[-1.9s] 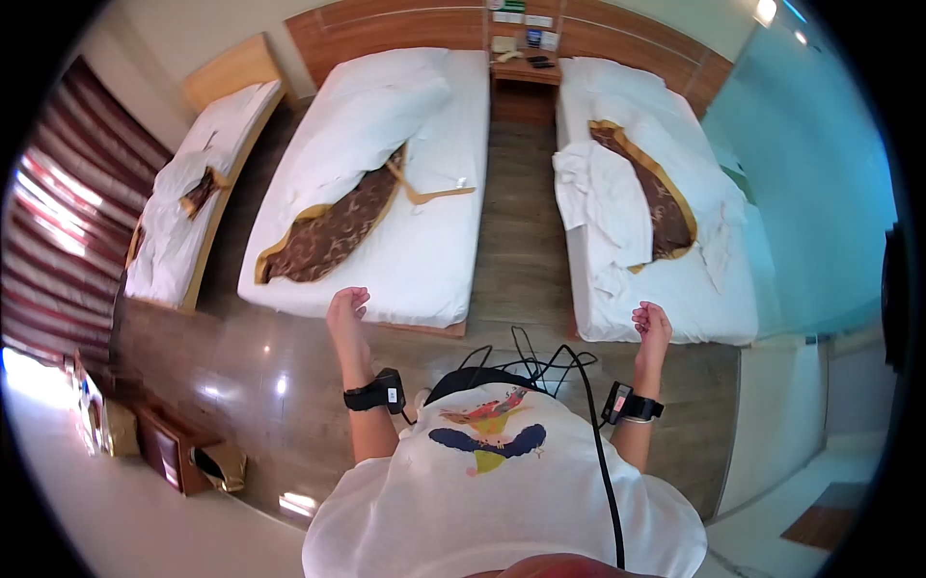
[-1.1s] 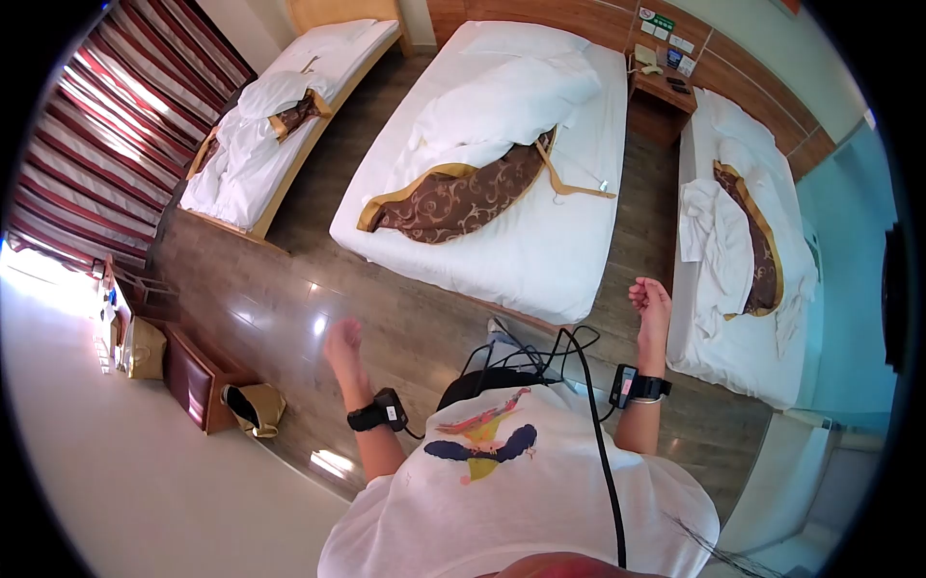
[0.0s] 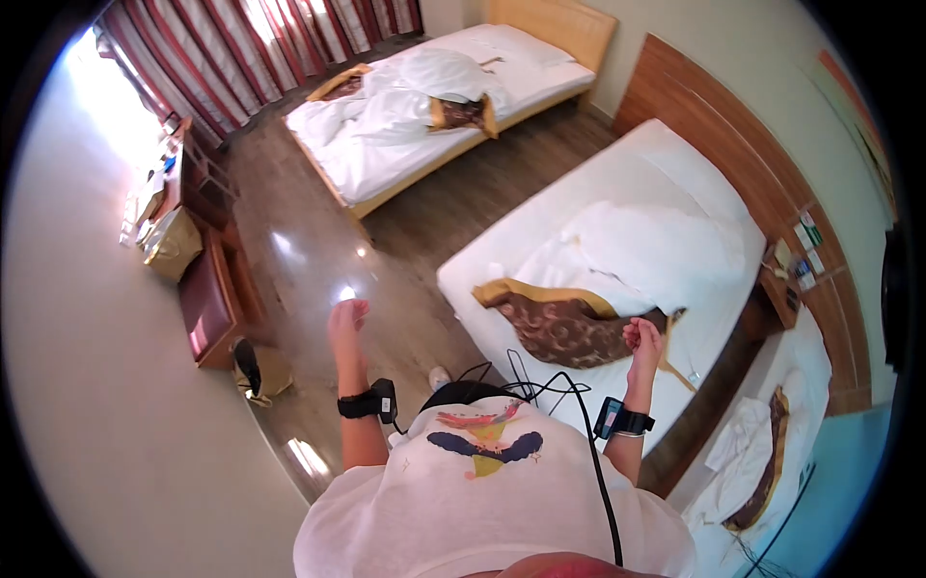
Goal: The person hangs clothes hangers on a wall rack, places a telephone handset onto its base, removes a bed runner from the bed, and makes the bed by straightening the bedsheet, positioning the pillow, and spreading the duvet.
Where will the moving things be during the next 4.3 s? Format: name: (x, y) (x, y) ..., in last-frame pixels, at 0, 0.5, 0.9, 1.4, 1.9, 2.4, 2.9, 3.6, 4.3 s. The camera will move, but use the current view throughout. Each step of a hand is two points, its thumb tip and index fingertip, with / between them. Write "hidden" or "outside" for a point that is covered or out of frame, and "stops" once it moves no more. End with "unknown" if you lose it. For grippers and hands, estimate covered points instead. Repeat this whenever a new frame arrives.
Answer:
left hand: (346, 303)/(357, 302) (278, 321)/(287, 318) (227, 284)/(233, 281) (209, 239)/(214, 236) (193, 196)/(197, 194) (191, 159)/(196, 157) (205, 122)/(209, 120) (252, 66)/(255, 67) (342, 21)/(342, 23)
right hand: (643, 319)/(635, 319) (495, 220)/(488, 225) (412, 160)/(407, 166) (361, 138)/(358, 144) (312, 112)/(309, 117) (326, 88)/(323, 92) (309, 71)/(307, 74) (331, 55)/(330, 58) (358, 52)/(358, 53)

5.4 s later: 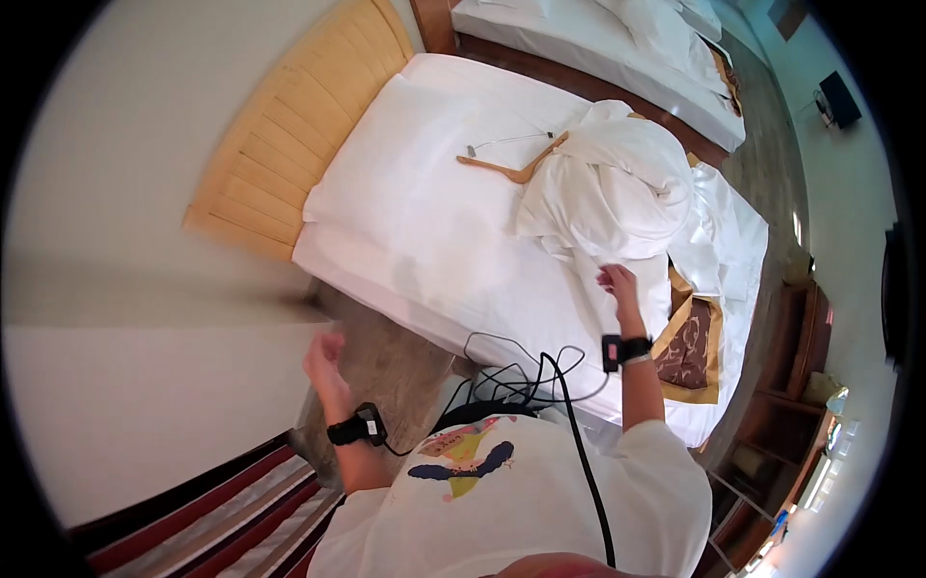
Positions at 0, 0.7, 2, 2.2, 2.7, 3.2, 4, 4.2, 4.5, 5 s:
wooden clothes hanger with clips: (518, 175) (518, 175) (500, 278) (540, 275) (603, 331) (645, 452) (744, 462) (751, 475) (777, 454) (796, 358)
left hand: (316, 334)/(327, 335) (347, 285)/(353, 289) (431, 250)/(417, 242) (445, 244)/(430, 237) (537, 276)/(533, 264) (631, 366)/(647, 351) (750, 412)/(761, 390) (763, 421)/(773, 403) (784, 412)/(792, 394) (798, 354)/(799, 338)
right hand: (608, 263)/(601, 265) (522, 220)/(537, 207) (543, 255)/(541, 228) (600, 310)/(611, 292) (575, 462)/(563, 467) (572, 558)/(561, 556) (699, 540)/(698, 542) (706, 541)/(704, 545) (745, 522)/(745, 526) (800, 443)/(803, 444)

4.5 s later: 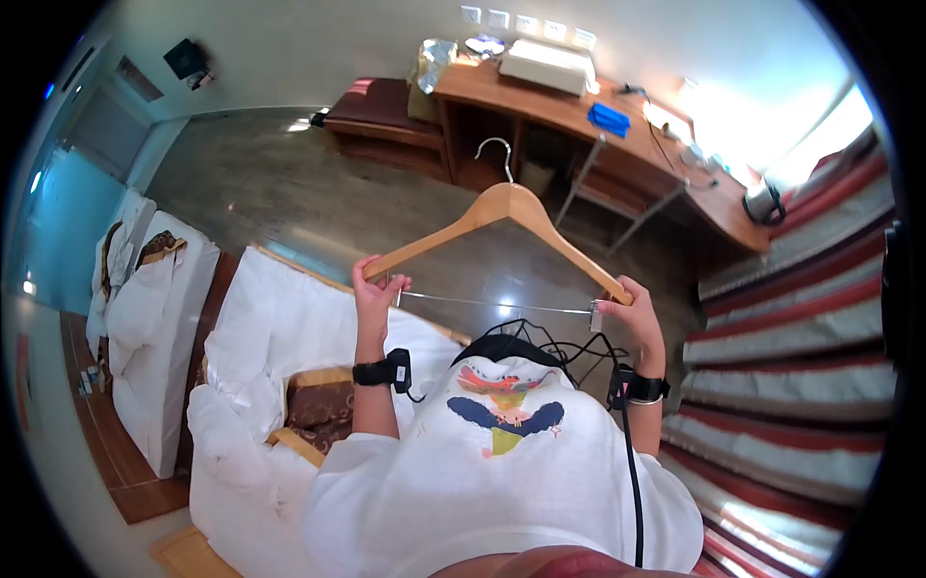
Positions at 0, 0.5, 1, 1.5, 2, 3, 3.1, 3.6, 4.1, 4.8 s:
wooden clothes hanger with clips: (508, 201) (382, 198) (320, 168) (233, 165) (193, 174) (161, 241) (159, 248) (181, 248) (185, 255) (229, 200)
left hand: (399, 279)/(375, 261) (322, 260)/(300, 264) (263, 210)/(246, 217) (186, 190)/(181, 194) (154, 194)/(152, 202) (142, 230)/(133, 243) (140, 232)/(133, 247) (124, 224)/(126, 224) (133, 231)/(137, 234) (168, 204)/(172, 205)
right hand: (595, 306)/(604, 298) (479, 173)/(484, 163) (368, 99)/(366, 94) (267, 86)/(269, 88) (211, 102)/(211, 102) (150, 158)/(148, 159) (144, 164)/(142, 166) (131, 187)/(130, 191) (118, 229)/(121, 230) (172, 267)/(171, 276)

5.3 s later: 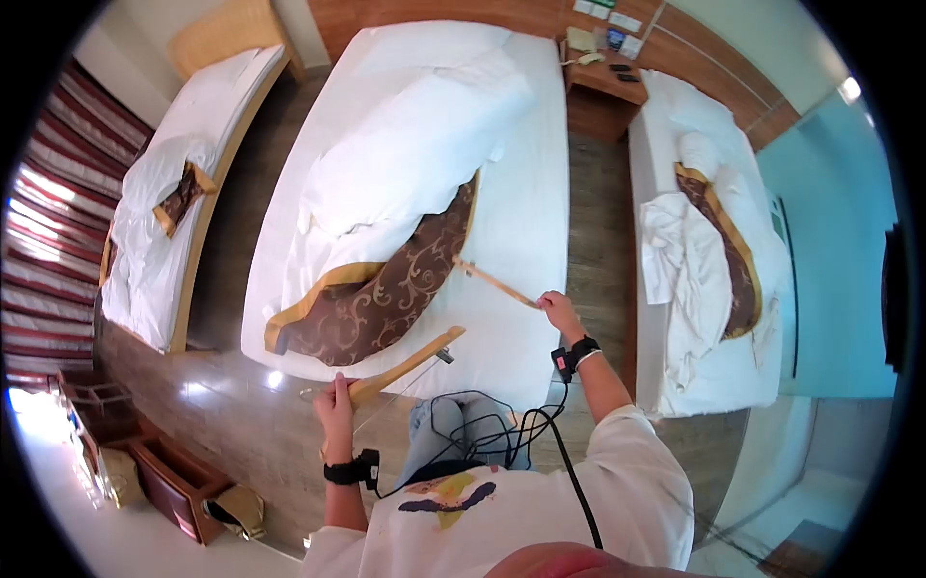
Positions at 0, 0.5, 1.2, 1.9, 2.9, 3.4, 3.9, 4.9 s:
wooden clothes hanger with clips: (365, 389) (455, 345) (610, 505) (695, 513) (761, 508) (785, 493) (789, 502) (799, 518)
wooden clothes hanger with clips: (495, 282) (619, 421) (677, 564) (732, 547) (772, 529) (794, 509) (786, 554) hidden
left hand: (344, 367)/(356, 372) (474, 317)/(480, 325) (635, 519)/(641, 510) (705, 525)/(706, 517) (772, 507)/(770, 506) (794, 494)/(792, 497) (796, 506)/(790, 506) (804, 524)/(798, 522)
right hand: (543, 298)/(541, 302) (635, 429)/(629, 430) (658, 537)/(658, 537) (720, 541)/(720, 541) (730, 554)/(732, 559) (761, 535)/(758, 542) (752, 571)/(750, 576) unknown

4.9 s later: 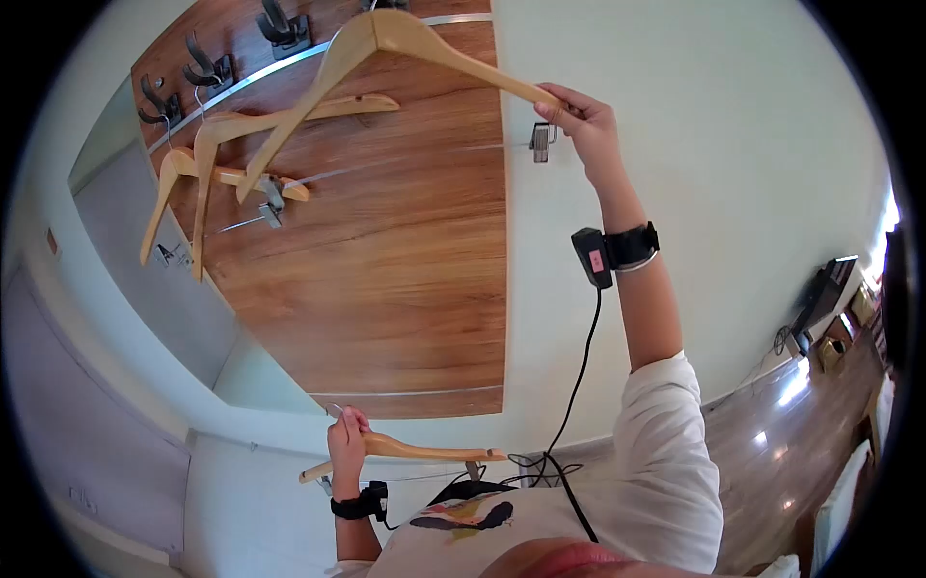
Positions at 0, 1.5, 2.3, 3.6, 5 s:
wooden clothes hanger with clips: (378, 444) (366, 287) (320, 51) hidden hidden
wooden clothes hanger with clips: (379, 32) (382, 64) (382, 64) hidden hidden
left hand: (347, 406)/(364, 422) (350, 222)/(359, 261) (282, 297)/(284, 288) (605, 391)/(604, 403) (836, 422)/(832, 429)
right hand: (543, 97)/(543, 80) (471, 349)/(473, 325) (438, 135)/(443, 120) outside/(715, 577) unknown

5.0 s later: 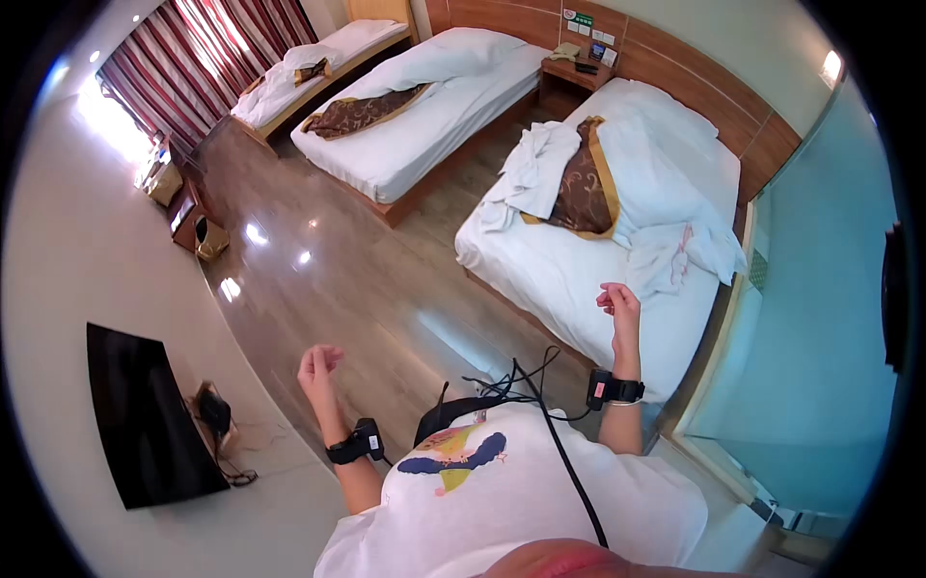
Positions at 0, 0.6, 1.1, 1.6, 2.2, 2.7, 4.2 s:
cream telephone handset: (561, 56) (561, 56) (561, 56) (561, 56) (561, 56) (561, 56) (550, 80)
left hand: (313, 344)/(326, 346) (280, 218)/(289, 222) (343, 111)/(349, 116) (381, 71)/(385, 75) (467, 35)/(470, 39) (509, 18)/(511, 23) (539, 83)/(537, 81)
right hand: (613, 281)/(604, 281) (526, 169)/(519, 170) (564, 152)/(559, 152) (561, 96)/(556, 97) (589, 90)/(586, 91) (632, 77)/(630, 79) (572, 96)/(569, 98)

